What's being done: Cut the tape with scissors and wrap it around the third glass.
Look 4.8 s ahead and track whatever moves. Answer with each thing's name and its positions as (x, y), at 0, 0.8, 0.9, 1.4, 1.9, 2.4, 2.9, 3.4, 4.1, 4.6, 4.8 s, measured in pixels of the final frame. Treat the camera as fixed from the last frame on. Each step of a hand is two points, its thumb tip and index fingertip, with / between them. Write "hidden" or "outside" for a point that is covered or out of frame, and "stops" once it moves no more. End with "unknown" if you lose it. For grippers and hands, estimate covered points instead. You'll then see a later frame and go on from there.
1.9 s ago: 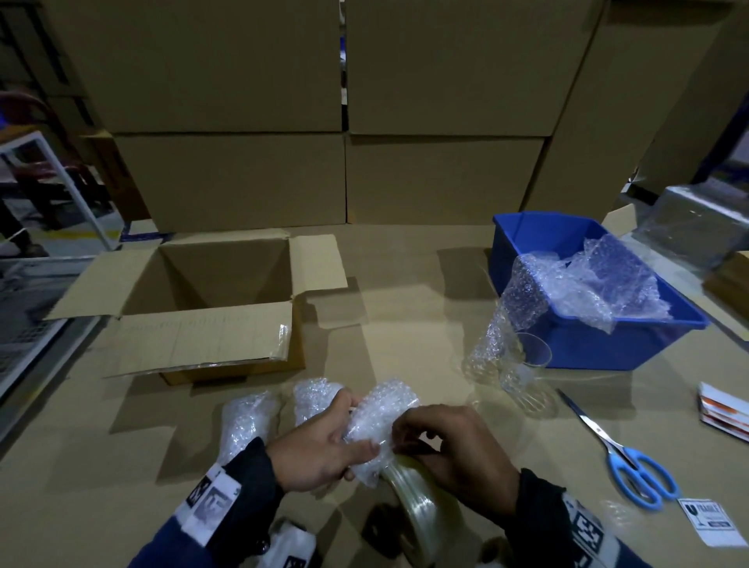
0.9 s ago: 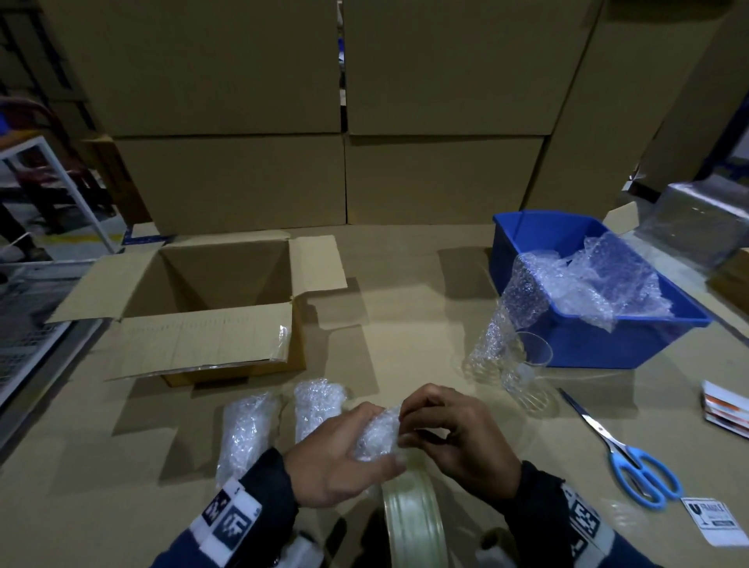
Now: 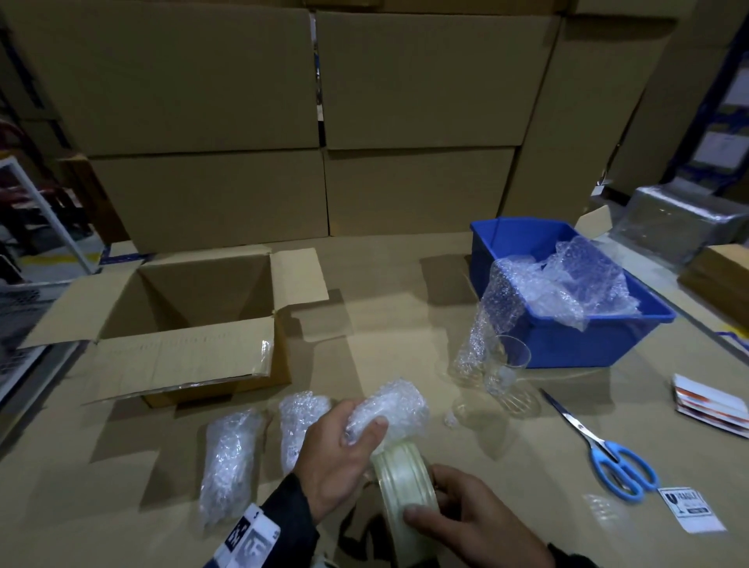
bubble-wrapped glass: (387, 416) (419, 450) (415, 448) (442, 519) (420, 483) (375, 433) (387, 398) (396, 402) (389, 393) (375, 396) (381, 394)
roll of clear tape: (406, 501) (417, 496) (416, 485) (416, 432) (420, 379) (429, 412) (434, 465) (441, 470) (426, 468) (443, 478) (437, 491)
left hand: (384, 418)/(375, 413) (414, 422)/(398, 419) (418, 414)/(399, 420) (441, 485)/(419, 480) (420, 463)/(391, 464) (392, 414)/(371, 434) (374, 397)/(381, 403) (383, 392)/(397, 407) (414, 380)/(385, 424) (381, 360)/(389, 358) (399, 369)/(402, 386)
right hand: (402, 512)/(393, 480) (392, 459)/(382, 457) unknown

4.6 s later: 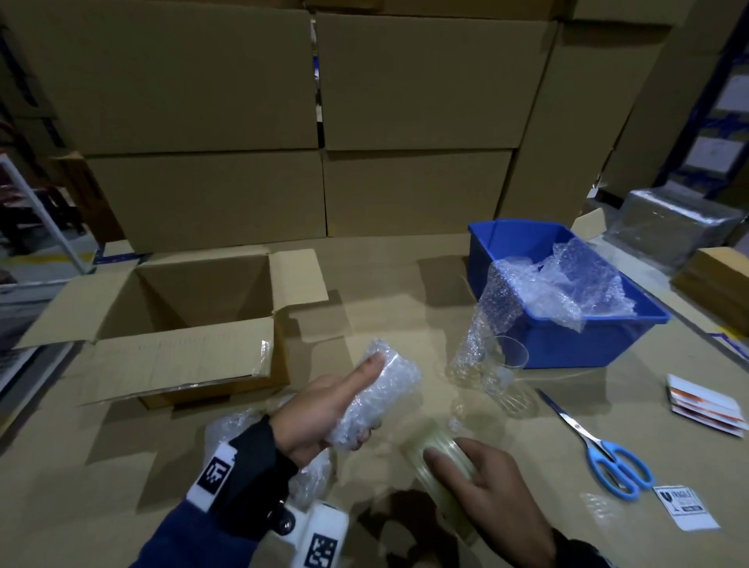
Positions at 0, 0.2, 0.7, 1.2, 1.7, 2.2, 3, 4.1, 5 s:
bubble-wrapped glass: (374, 396) (381, 394) (396, 404) (410, 414) (405, 401) (409, 399) (412, 393) (418, 395) (402, 405)
roll of clear tape: (442, 478) (438, 491) (452, 503) (468, 500) (466, 490) stops
blue-handled scissors: (600, 449) (600, 449) (600, 449) (600, 449) (596, 443) (605, 446) (630, 409) (526, 410) (541, 398)
left hand: (382, 360)/(388, 359) (399, 369)/(401, 387) (409, 382)/(398, 398) (403, 380)/(401, 408) (425, 401)/(412, 407) (429, 397)/(413, 405) (430, 395)/(403, 398) (437, 393)/(407, 405) (447, 446)/(406, 413)
right hand: (433, 457)/(436, 473) (429, 450)/(438, 480) (450, 474)/(440, 476) (468, 502)/(448, 471) (586, 460)/(590, 457) (617, 460)/(635, 464) (630, 446)/(650, 422) (507, 425)/(525, 380) (517, 401)/(541, 381)

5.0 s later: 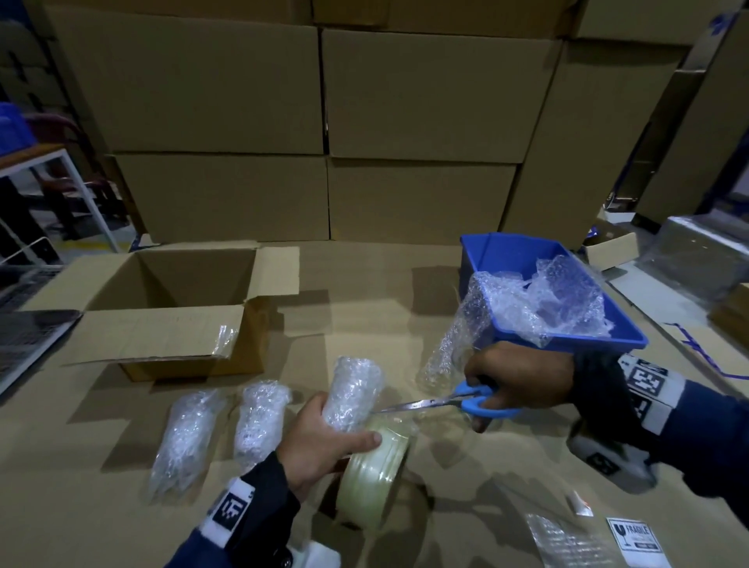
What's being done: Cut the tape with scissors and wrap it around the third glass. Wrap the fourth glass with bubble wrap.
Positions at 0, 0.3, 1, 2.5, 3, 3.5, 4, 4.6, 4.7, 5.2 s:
bubble-wrapped glass: (350, 399) (345, 404) (336, 410) (327, 425) (332, 422) (271, 415) (128, 427) (151, 427) (148, 426) (146, 421)
roll of clear tape: (371, 477) (371, 477) (371, 477) (355, 504) (356, 496) (359, 485) (342, 472) (349, 473) (351, 471) (366, 461)
blue-handled scissors: (459, 399) (474, 382) (465, 477) (475, 491) stops
left hand: (383, 443)/(357, 408) (377, 446)/(354, 415) (370, 455)/(349, 417) (351, 474)/(339, 436) (351, 470)/(342, 433) (282, 413)/(292, 424) (147, 420)/(127, 451) (173, 420)/(150, 442) (174, 419)/(150, 439) (211, 413)/(176, 399)
right hand: (460, 407)/(488, 390) (475, 408)/(510, 381) (468, 491)/(493, 485) (361, 489)/(370, 435) (363, 480)/(368, 429) (357, 467)/(359, 422) (326, 463)/(345, 429) (322, 481)/(353, 423) (323, 500)/(356, 417) (342, 505)/(362, 399)

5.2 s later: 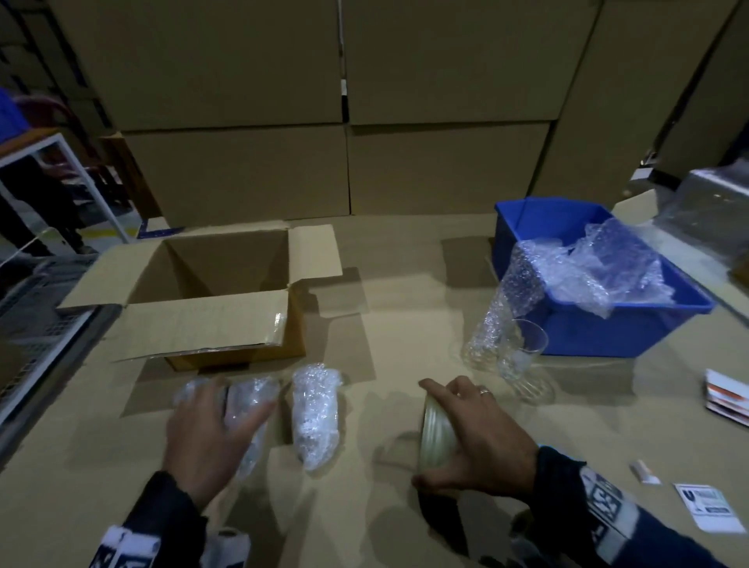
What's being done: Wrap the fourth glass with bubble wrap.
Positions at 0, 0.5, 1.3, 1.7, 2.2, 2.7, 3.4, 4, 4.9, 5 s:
roll of clear tape: (439, 443) (502, 447) (616, 388) (614, 394) (607, 395) stops
large bubble wrap sheet: (538, 281) (538, 281) (538, 281) (538, 281) (563, 272) (629, 262) (627, 292) (492, 333) (436, 371) (431, 370)
left hand: (270, 401)/(230, 388) (454, 425)/(455, 400) (531, 357)/(534, 328) (526, 356)/(529, 350) (559, 319)/(545, 290) (591, 263)/(599, 240) (519, 249)/(527, 248) (419, 310)/(444, 303) (408, 352)/(418, 355) (399, 351)/(407, 351)
right hand: (418, 487)/(419, 379) (487, 463)/(495, 415) (607, 412)/(620, 387) (615, 398)/(619, 373) (642, 266)/(634, 270) outside/(745, 235) (738, 268)/outside (571, 343)/(567, 327) (526, 360)/(530, 336) (509, 361)/(511, 301)

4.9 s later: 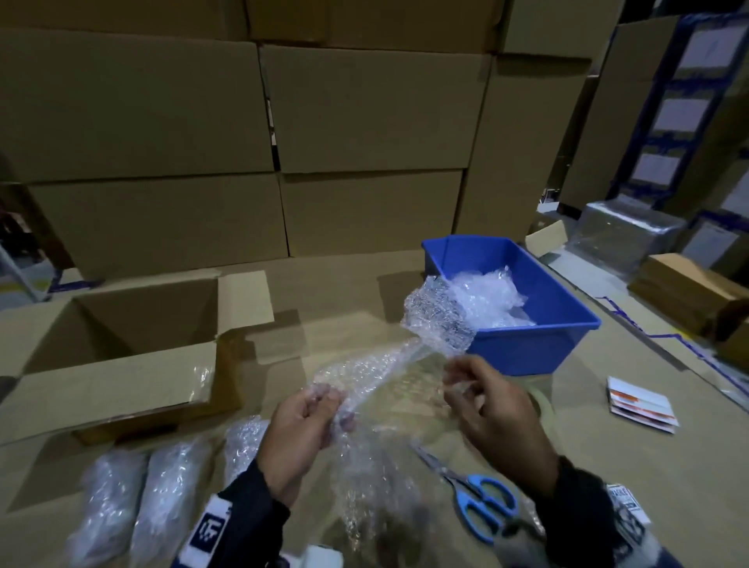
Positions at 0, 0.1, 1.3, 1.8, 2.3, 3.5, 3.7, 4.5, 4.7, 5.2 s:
large bubble wrap sheet: (369, 410) (366, 410) (299, 347) (319, 381) (370, 418) (382, 464) stops
small bubble wrap piece: (439, 314) (439, 314) (465, 361) (450, 276) (450, 361) (398, 400) (403, 396) (409, 394) (409, 391) (413, 372)
left hand: (338, 394)/(349, 396) (329, 394)/(339, 393) (240, 323)/(262, 347) (323, 321)/(283, 299) (366, 404)/(319, 341) (390, 361)/(366, 319) (413, 415)/(389, 334) (373, 357)/(396, 358) (399, 375)/(391, 359) (402, 371)/(396, 354)
right hand: (446, 390)/(447, 366) (434, 392)/(430, 334) (429, 346)/(407, 327) (460, 239)/(451, 221) (468, 340)/(450, 318) (412, 400)/(409, 383) (416, 385)/(414, 378) (470, 379)/(431, 369) (464, 380)/(425, 371) (433, 360)/(426, 343)

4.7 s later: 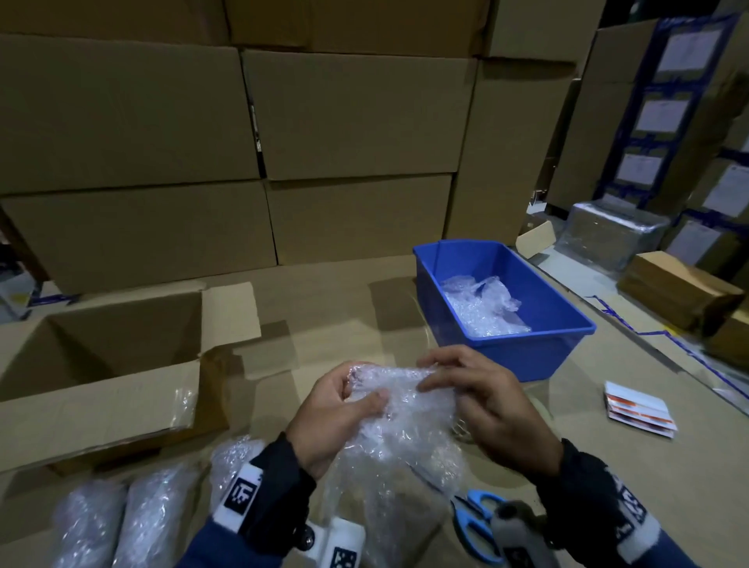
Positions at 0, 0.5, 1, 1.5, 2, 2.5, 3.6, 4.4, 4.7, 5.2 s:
large bubble wrap sheet: (384, 512) (384, 512) (384, 512) (384, 512) (384, 512) (396, 410) (304, 558) (302, 567) (305, 554) (266, 467)
small bubble wrap piece: (404, 412) (407, 391) (438, 348) (451, 370) (441, 378) (443, 393) (439, 401) (439, 401) (439, 401) hidden
clear drinking glass: hidden hidden hidden (450, 384) (442, 384) (443, 388) (439, 395) (439, 395) (439, 395) hidden
left hand: (393, 393)/(384, 375) (396, 387)/(390, 369) (396, 355)/(412, 348) (448, 405)/(445, 371) (462, 407)/(446, 374) (385, 403)/(381, 376) (341, 479)/(323, 435) (287, 461)/(286, 454) (278, 446)/(270, 447) (273, 385)/(276, 349)
right hand: (461, 396)/(420, 389) (428, 376)/(420, 358) (452, 363)/(450, 339) (463, 355)/(468, 362) (451, 374)/(451, 372) (443, 379)/(438, 382) (411, 461)/(413, 438) (470, 420)/(471, 386) (476, 442)/(466, 389) (447, 438)/(439, 355)

